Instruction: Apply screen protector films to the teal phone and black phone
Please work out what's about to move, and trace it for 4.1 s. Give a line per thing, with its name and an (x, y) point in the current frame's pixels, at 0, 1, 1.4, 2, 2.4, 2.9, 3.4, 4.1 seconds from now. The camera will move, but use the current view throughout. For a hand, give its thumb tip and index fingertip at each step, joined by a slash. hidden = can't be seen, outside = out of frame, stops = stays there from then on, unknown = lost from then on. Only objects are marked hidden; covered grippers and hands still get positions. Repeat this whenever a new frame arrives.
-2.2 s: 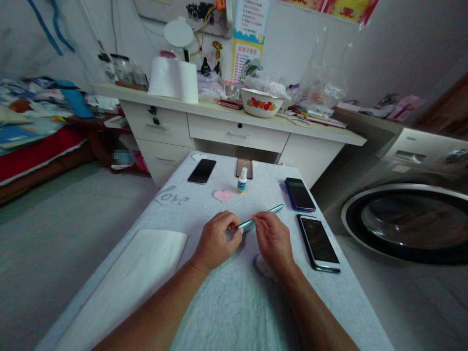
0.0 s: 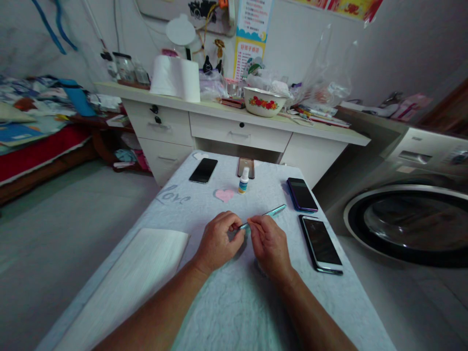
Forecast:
right hand: (253, 227)/(248, 223) (250, 231)/(243, 228) (252, 229)/(247, 225) (247, 236)/(239, 230) (255, 228)/(248, 225) (259, 223)/(255, 221) stops

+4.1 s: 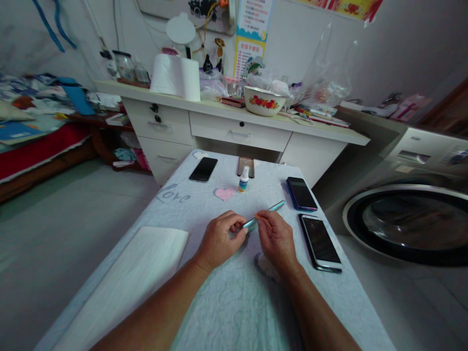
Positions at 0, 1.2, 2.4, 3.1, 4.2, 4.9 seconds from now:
right hand: (260, 221)/(255, 217) (260, 220)/(257, 217) (264, 215)/(262, 214) (267, 213)/(265, 212) (271, 211)/(268, 211) (273, 209)/(271, 210)

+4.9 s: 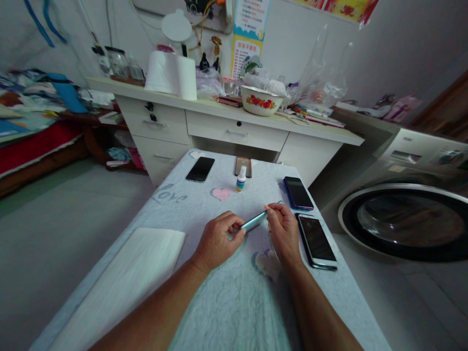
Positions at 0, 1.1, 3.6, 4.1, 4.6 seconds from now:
left hand: (242, 230)/(245, 230) (241, 232)/(243, 233) (236, 231)/(238, 234) (242, 240)/(245, 243) (254, 255)/(253, 256)
right hand: (270, 209)/(268, 209) (276, 207)/(273, 207) (277, 208)/(272, 210) (281, 205)/(276, 204) (274, 207)/(271, 207)

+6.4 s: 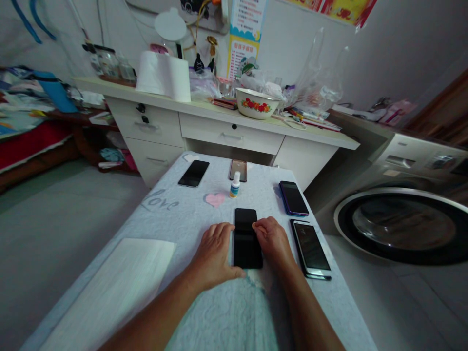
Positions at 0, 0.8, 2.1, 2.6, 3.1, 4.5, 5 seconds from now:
right hand: (257, 227)/(253, 229) (255, 230)/(249, 229) (258, 239)/(253, 241) (258, 241)/(254, 245) (258, 242)/(254, 245) (259, 251)/(261, 254) (260, 269)/(261, 273)

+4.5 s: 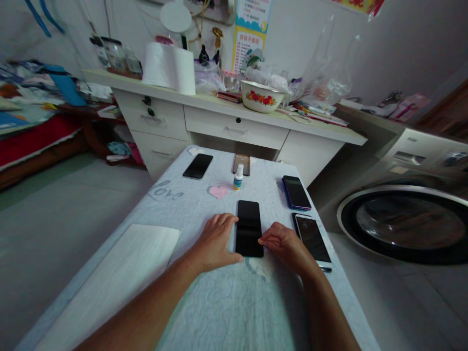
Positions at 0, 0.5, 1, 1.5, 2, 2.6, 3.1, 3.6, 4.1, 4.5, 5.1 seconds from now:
left hand: (239, 258)/(241, 223) (240, 257)/(241, 223) (240, 258)/(241, 223) (238, 258)/(241, 224) (235, 257)/(240, 223) (228, 253)/(240, 222) (228, 250)/(240, 222) (225, 247)/(240, 223) stops
right hand: (261, 241)/(262, 244) (261, 257)/(262, 261) (255, 235)/(254, 237) (257, 231)/(256, 235) (253, 255)/(251, 257) (252, 255)/(249, 259) (244, 256)/(236, 260) (261, 255)/(258, 261) (252, 251)/(251, 256) (244, 250)/(236, 255) (255, 244)/(252, 248)

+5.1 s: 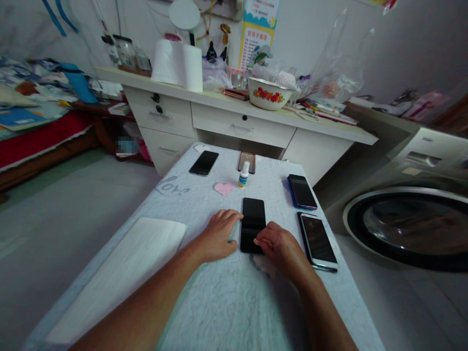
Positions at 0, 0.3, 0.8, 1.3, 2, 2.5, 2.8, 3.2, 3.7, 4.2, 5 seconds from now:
right hand: (260, 241)/(257, 245) (267, 241)/(266, 246) (268, 251)/(267, 256) (269, 236)/(266, 239) (258, 254)/(255, 258) (269, 237)/(267, 240) (261, 242)/(260, 245) (252, 252)/(249, 256) (257, 242)/(256, 245) (267, 234)/(265, 237) (262, 244)/(261, 247)

